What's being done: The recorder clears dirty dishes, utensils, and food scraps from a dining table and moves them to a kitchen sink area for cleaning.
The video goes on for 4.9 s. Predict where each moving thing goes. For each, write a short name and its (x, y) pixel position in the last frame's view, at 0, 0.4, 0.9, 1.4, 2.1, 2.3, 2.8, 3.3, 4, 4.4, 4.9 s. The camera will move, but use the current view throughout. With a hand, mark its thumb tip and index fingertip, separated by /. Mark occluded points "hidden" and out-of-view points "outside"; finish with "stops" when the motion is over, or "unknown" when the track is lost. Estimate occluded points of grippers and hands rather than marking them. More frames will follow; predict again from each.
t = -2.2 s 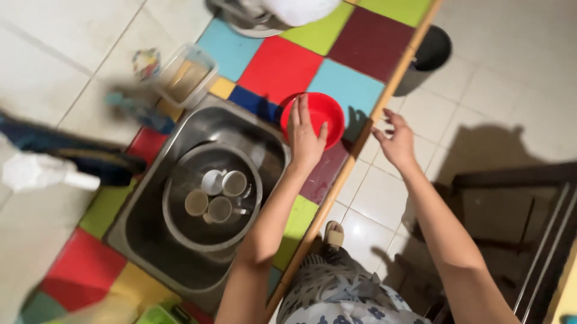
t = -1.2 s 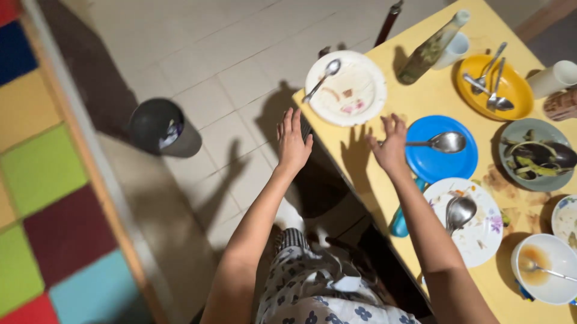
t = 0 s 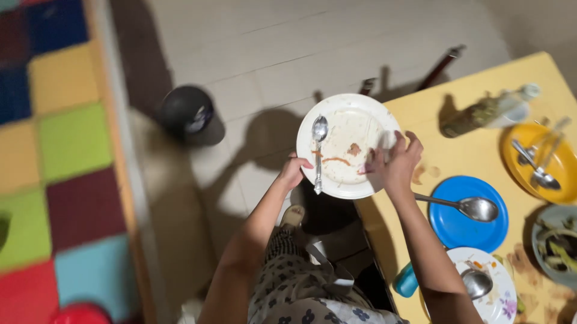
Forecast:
cream plate with small pink flower print: (349, 146) (170, 191) outside outside outside outside outside outside outside outside outside
small metal spoon: (319, 148) (68, 273) outside outside outside outside outside outside outside outside outside
left hand: (310, 165)/(316, 154) (182, 212)/(180, 196) outside outside outside outside outside outside outside outside outside
right hand: (379, 148)/(399, 131) (179, 217)/(185, 203) outside outside outside outside outside (3, 256)/(5, 254) outside outside outside

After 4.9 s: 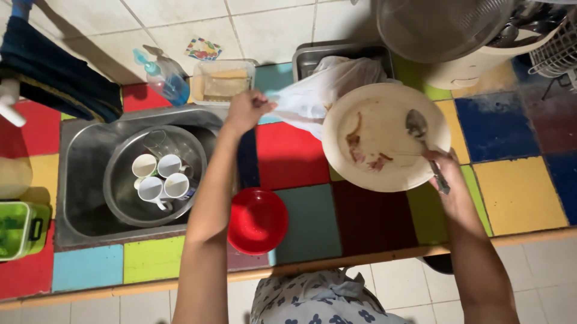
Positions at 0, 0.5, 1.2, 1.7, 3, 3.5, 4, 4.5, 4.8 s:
cream plate with small pink flower print: (386, 137) (398, 173) (368, 137) (379, 119) (388, 69) (376, 68) (381, 69) (400, 45) (337, 82)
small metal spoon: (425, 147) (443, 177) (411, 141) (416, 134) (421, 87) (407, 82) (410, 86) (426, 75) (380, 102)
white plastic bag: (320, 93) (343, 90) (354, 68) (323, 73) (307, 100) (339, 119) stops
left hand: (274, 105)/(264, 104) (363, 88)/(365, 88) (358, 92)/(369, 81) (292, 97)/(302, 95) (315, 120)/(308, 119) (367, 116)/(371, 109) (333, 106)/(337, 96) (326, 85)/(316, 65) (273, 98)/(282, 93)
right hand: (426, 151)/(426, 141) (445, 185)/(444, 163) (415, 149)/(414, 142) (415, 142)/(418, 131) (416, 100)/(425, 79) (404, 95)/(409, 73) (406, 96)/(413, 71) (419, 90)/(425, 80) (375, 115)/(383, 95)

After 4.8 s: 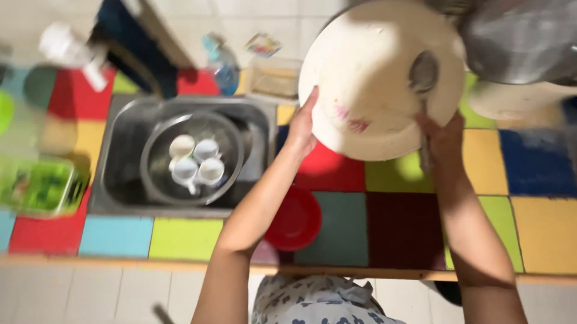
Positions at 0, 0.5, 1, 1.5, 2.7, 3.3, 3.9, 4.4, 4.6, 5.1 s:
cream plate with small pink flower print: (382, 79) (236, 157) (221, 176) (215, 172) (180, 144) (167, 144) (130, 157) stops
small metal spoon: (424, 103) (272, 159) (253, 183) (247, 178) (208, 149) (194, 149) (140, 163) stops
clear pitcher with green lid: (14, 126) (14, 126) (14, 126) (14, 126) (29, 140) outside outside stops
white plastic tap handle: (59, 43) (46, 94) (35, 135) (10, 123) (10, 123) (10, 123) (10, 123) (170, 105) (200, 95) (211, 60)
left hand: (314, 92)/(322, 89) (183, 179)/(202, 174) (163, 190)/(185, 188) (159, 187)/(181, 187) (60, 159)/(21, 133) (58, 150)/(12, 126) (159, 153)/(146, 130) (228, 146)/(226, 141) (227, 147)/(221, 148) (274, 199)/(273, 172)
right hand: (416, 117)/(426, 99) (252, 133)/(260, 94) (131, 99)/(134, 77) (251, 139)/(258, 128) (221, 156)/(220, 151) (201, 154)/(206, 155) (206, 134)/(204, 128) (212, 113)/(195, 79) (203, 100)/(221, 80) (294, 204)/(315, 178)

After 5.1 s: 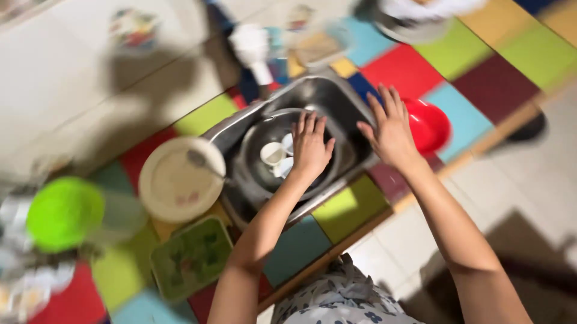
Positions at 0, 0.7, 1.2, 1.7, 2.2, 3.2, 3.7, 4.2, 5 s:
white plate with purple flowers: hidden outside outside outside outside outside (448, 94) (385, 74) (383, 77)
large metal serving spoon: hidden outside outside outside outside outside (524, 67) (398, 15) (422, 45)
left hand: (335, 140)/(326, 118) outside outside outside outside (520, 202)/(522, 205) (395, 98)/(397, 100) (344, 90)/(345, 86) (342, 90)/(344, 89)
right hand: (360, 125)/(371, 93) outside outside outside outside outside (519, 91)/(525, 96) (408, 42)/(415, 25) (432, 50)/(437, 50)

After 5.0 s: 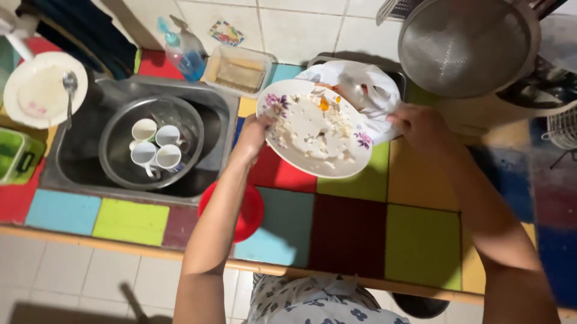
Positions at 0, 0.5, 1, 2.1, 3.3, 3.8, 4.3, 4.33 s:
white plastic bag: (356, 93) (346, 100) stops
white plate with purple flowers: (315, 128) (300, 121) (304, 126) (306, 130) (289, 120) (294, 128) stops
large metal serving spoon: (379, 110) (350, 138) (334, 139) (335, 104) (325, 140) (325, 124) (328, 125) (331, 120)
left hand: (270, 119)/(279, 117) (262, 121)/(267, 110) (266, 124)/(270, 110) (262, 114)/(273, 116) (246, 122)/(248, 111) (254, 127)/(256, 116) stops
right hand: (388, 121)/(395, 122) (379, 143)/(385, 142) (369, 145)/(347, 136) (360, 120)/(345, 110) (349, 150)/(328, 141) (348, 139)/(329, 129) (354, 138)/(336, 129) (357, 133)/(340, 125)

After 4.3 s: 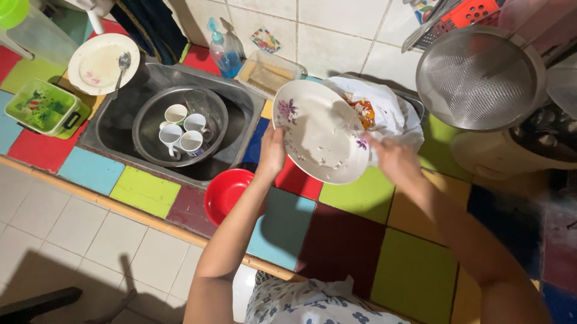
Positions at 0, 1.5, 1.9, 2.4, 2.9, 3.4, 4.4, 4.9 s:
small metal spoon: (122, 73) (122, 73) (122, 73) (122, 73) (122, 73) (122, 73) (100, 78) (95, 79)
white plate with purple flowers: (321, 131) (302, 113) (312, 126) (306, 129) (210, 150) (131, 183) (144, 84) (110, 83)
large metal serving spoon: (359, 129) (356, 144) (349, 142) (359, 131) (282, 139) (235, 147) (245, 110) (205, 107)
left hand: (279, 126)/(284, 116) (269, 122)/(269, 108) (273, 126)/(277, 115) (267, 129)/(271, 119) (172, 171)/(174, 156) (100, 199)/(105, 189) (147, 105)/(141, 102) (121, 93)/(118, 85)
right hand: (383, 146)/(367, 135) (383, 156)/(361, 146) (369, 155)/(354, 143) (378, 151)/(365, 138) (267, 160)/(272, 146) (206, 167)/(204, 163) (206, 111)/(207, 103) (163, 104)/(177, 97)

